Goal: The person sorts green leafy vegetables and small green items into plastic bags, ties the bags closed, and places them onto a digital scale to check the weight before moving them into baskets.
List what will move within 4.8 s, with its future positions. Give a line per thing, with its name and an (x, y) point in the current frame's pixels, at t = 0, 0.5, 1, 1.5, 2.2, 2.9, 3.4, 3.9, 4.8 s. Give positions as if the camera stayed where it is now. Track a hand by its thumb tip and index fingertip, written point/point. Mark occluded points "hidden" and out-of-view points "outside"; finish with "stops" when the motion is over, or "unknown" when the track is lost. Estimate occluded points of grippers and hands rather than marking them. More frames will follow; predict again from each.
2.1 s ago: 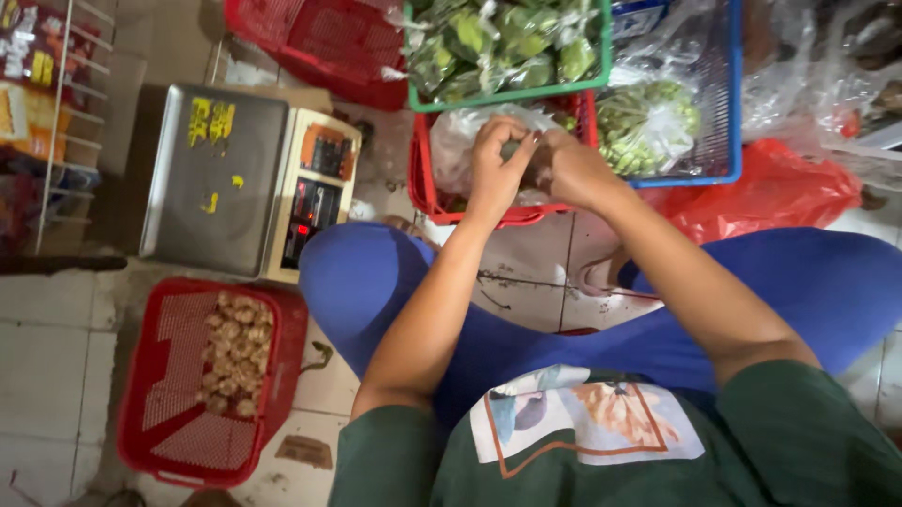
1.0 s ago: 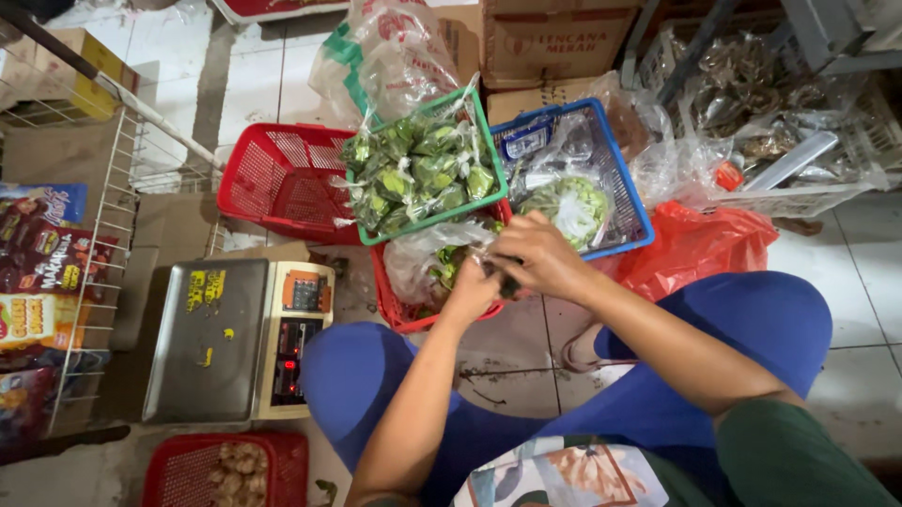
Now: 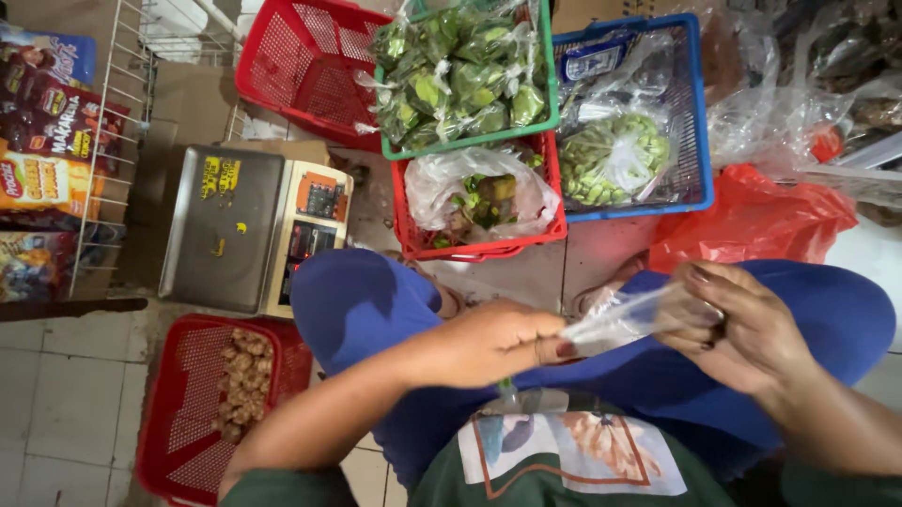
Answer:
small clear bag of green leaves: (543, 355) (521, 296) (530, 271) (556, 189) (530, 215) (542, 221) (529, 219) (534, 220) (548, 260)
left hand: (569, 355)/(554, 352) (566, 265)/(556, 281) (559, 261)/(556, 262) (543, 171)/(557, 149) (522, 203)/(518, 195) (523, 225)/(522, 210) (525, 205)/(524, 205) (531, 223)/(530, 204) (532, 233)/(531, 236)
right hand: (705, 278)/(715, 300) (606, 260)/(625, 224) (613, 224)/(623, 249) (576, 200)/(567, 198) (539, 200)/(543, 198) (545, 220)/(543, 212) (536, 222)/(542, 210) (543, 215)/(547, 201) (545, 238)/(548, 228)

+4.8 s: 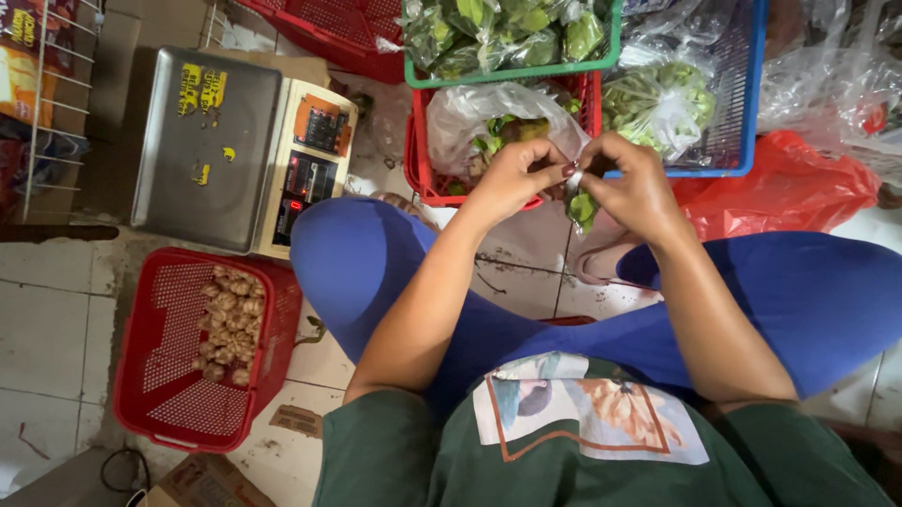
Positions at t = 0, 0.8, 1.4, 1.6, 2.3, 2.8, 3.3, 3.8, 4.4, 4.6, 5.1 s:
small clear bag of green leaves: (579, 201) (583, 209) (553, 176) (547, 184) hidden hidden hidden hidden hidden hidden hidden
large white plastic bag of loose leaves: (493, 131) (493, 131) (493, 131) (493, 131) (493, 131) (493, 131) (493, 131) (493, 131) (493, 131) (493, 131) (516, 112)
left hand: (565, 171)/(563, 174) (575, 172)/(580, 171) (533, 136)/(538, 129) (520, 133)/(525, 120) (472, 101)/(469, 81) (481, 113)/(475, 94) (537, 148)/(545, 138) (607, 184)/(590, 122) (591, 241)/(590, 189) (592, 227)/(590, 172) (477, 116)/(476, 108)
right hand: (581, 177)/(587, 165) (586, 181)/(599, 163) (549, 177)/(562, 160) (542, 185)/(557, 165) outside (666, 163)/(661, 145) (701, 120)/(700, 109) (689, 137)/(683, 130) (683, 105)/(680, 90) (677, 120)/(676, 92) (653, 126)/(644, 106)

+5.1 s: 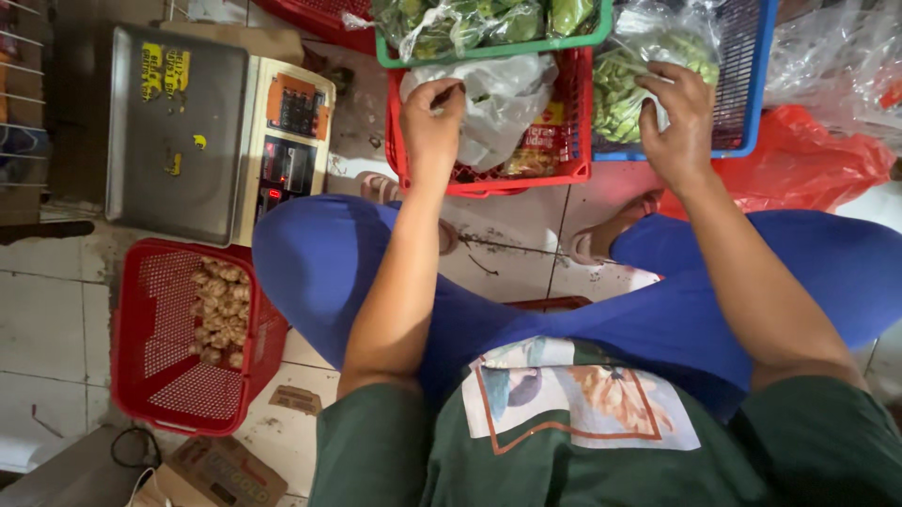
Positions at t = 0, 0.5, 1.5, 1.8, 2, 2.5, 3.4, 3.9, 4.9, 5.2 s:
small clear plastic bag: hidden hidden hidden (685, 93) (699, 72) (684, 91) (699, 94) (598, 94) (530, 102) (522, 141)
left hand: (458, 95)/(457, 86) (513, 137)/(500, 110) (646, 165)/(644, 116) (664, 137)/(657, 91) (679, 100)/(681, 86) (673, 87)/(680, 79) (671, 86)/(667, 90) (525, 94)/(508, 95) (513, 85)/(515, 100) (520, 84)/(530, 102)
right hand: (648, 105)/(639, 83) (600, 146)/(590, 122) (681, 119)/(681, 115) (700, 108)/(701, 101) (703, 98)/(719, 91) (711, 111)/(711, 105) (696, 109)/(717, 99) (674, 119)/(676, 115) (543, 62)/(543, 54) (501, 94)/(508, 72)

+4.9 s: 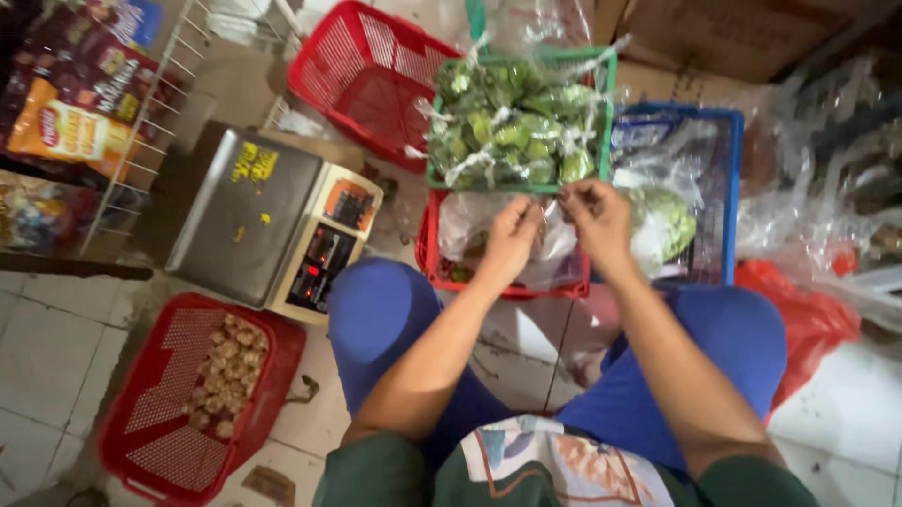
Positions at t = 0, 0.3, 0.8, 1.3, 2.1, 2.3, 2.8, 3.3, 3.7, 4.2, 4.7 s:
small clear plastic bag: (552, 225) (543, 254) (542, 267) (569, 253) (546, 221) (550, 205) (533, 208) (527, 195) (469, 184) (435, 194) (464, 210)
large white plastic bag of loose leaves: (486, 237) (486, 237) (486, 237) (486, 237) (486, 237) (486, 237) (486, 237) (486, 237) (529, 226) (535, 224) (594, 228)
left hand: (540, 211)/(541, 223) (544, 213)/(550, 226) (553, 212)/(563, 220) (566, 216)/(573, 230) (541, 201)/(540, 207) (526, 189)/(529, 191) (522, 203)/(516, 197) (524, 191)/(520, 194) (485, 180)/(479, 166) (512, 227)/(484, 187) (520, 212)/(500, 194)
right hand: (566, 199)/(566, 193) (532, 216)/(539, 202) (547, 207)/(555, 199) (568, 186)/(582, 168) (551, 214)/(562, 207) (570, 203)/(581, 202) (548, 208)/(554, 194) (529, 186)/(532, 169) (565, 231)/(580, 203) (587, 209)/(576, 191) (704, 208)/(694, 209)

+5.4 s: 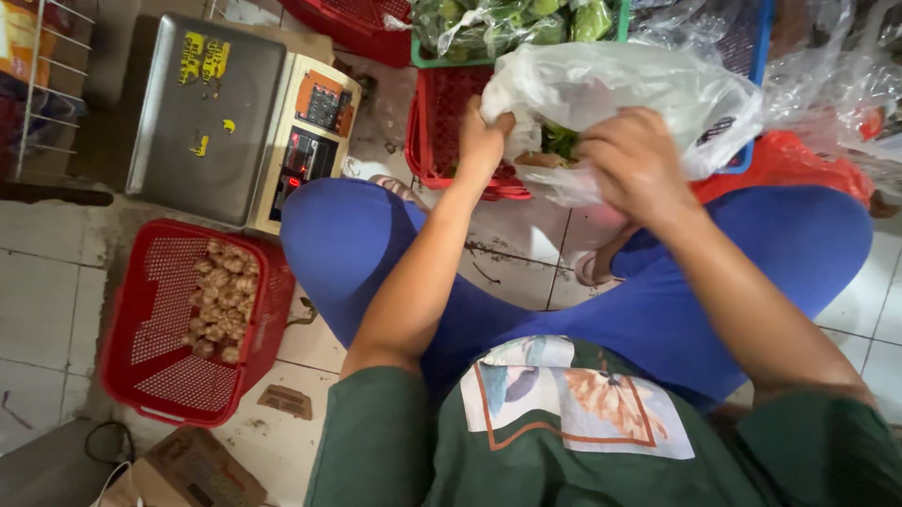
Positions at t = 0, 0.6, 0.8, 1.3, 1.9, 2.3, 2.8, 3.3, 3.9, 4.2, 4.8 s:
large white plastic bag of loose leaves: (606, 120) (587, 132) (598, 125) (567, 123) (575, 138) (576, 134) (578, 133) (573, 137) (547, 134) (528, 116) (528, 116)
handful of green leaves: hidden hidden hidden hidden hidden hidden hidden (547, 150) (577, 128) (583, 112) (530, 88)
left hand: (509, 118)/(498, 104) (507, 143)/(490, 111) (511, 142)/(503, 118) (481, 115)/(466, 93) (527, 132)/(523, 124) (514, 116)/(518, 115) (500, 110)/(509, 113) (486, 103)/(481, 92) (508, 100)/(482, 67) (522, 100)/(503, 73) (501, 85)/(512, 80)
right hand: (595, 158)/(589, 147) (588, 177)/(588, 150) (564, 157)/(562, 120) (570, 121)/(571, 119) (567, 85)/(569, 89) (558, 176)/(549, 128) (553, 169)/(550, 138) (565, 164)/(549, 135) (574, 127)/(578, 110) (588, 104)/(590, 89) (542, 96)/(544, 77)

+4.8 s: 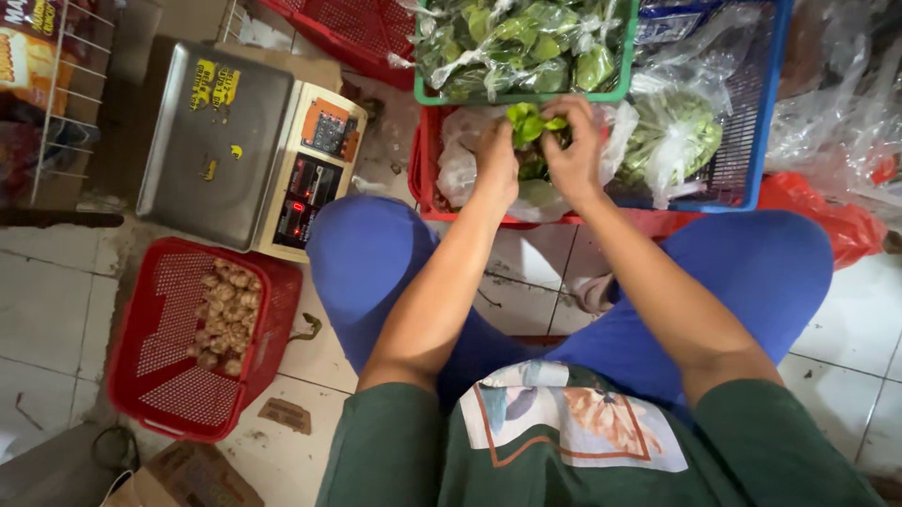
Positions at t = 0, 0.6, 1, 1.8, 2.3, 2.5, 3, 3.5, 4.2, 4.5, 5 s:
small clear plastic bag: (513, 144) (527, 153) (530, 154) (518, 142) (536, 163) (504, 165) (507, 174) (513, 164) (525, 161) (534, 162) (550, 153)
handful of green leaves: (536, 127) (540, 150) (546, 150) (530, 138) hidden hidden hidden hidden hidden hidden hidden
handful of green leaves: hidden hidden hidden hidden hidden hidden (546, 182) (535, 141) (529, 151) (535, 151) (542, 145)
left hand: (508, 118)/(518, 113) (532, 135)/(534, 124) (543, 161)/(537, 141) (516, 132)/(513, 121) (537, 163)/(539, 148) (504, 153)/(500, 148) (505, 165)/(499, 162) (505, 145)/(506, 143) (522, 150)/(519, 135) (529, 144)/(532, 133) (574, 181)/(583, 171)
right hand: (548, 134)/(550, 117) (547, 148)/(548, 134) (554, 153)/(555, 132) (542, 149)/(541, 128) (543, 152)/(549, 132) (551, 181)/(543, 161) (559, 183)/(557, 172) (534, 148)/(539, 137) (542, 164)/(537, 138) (542, 148)/(554, 133) (555, 143)/(569, 137)

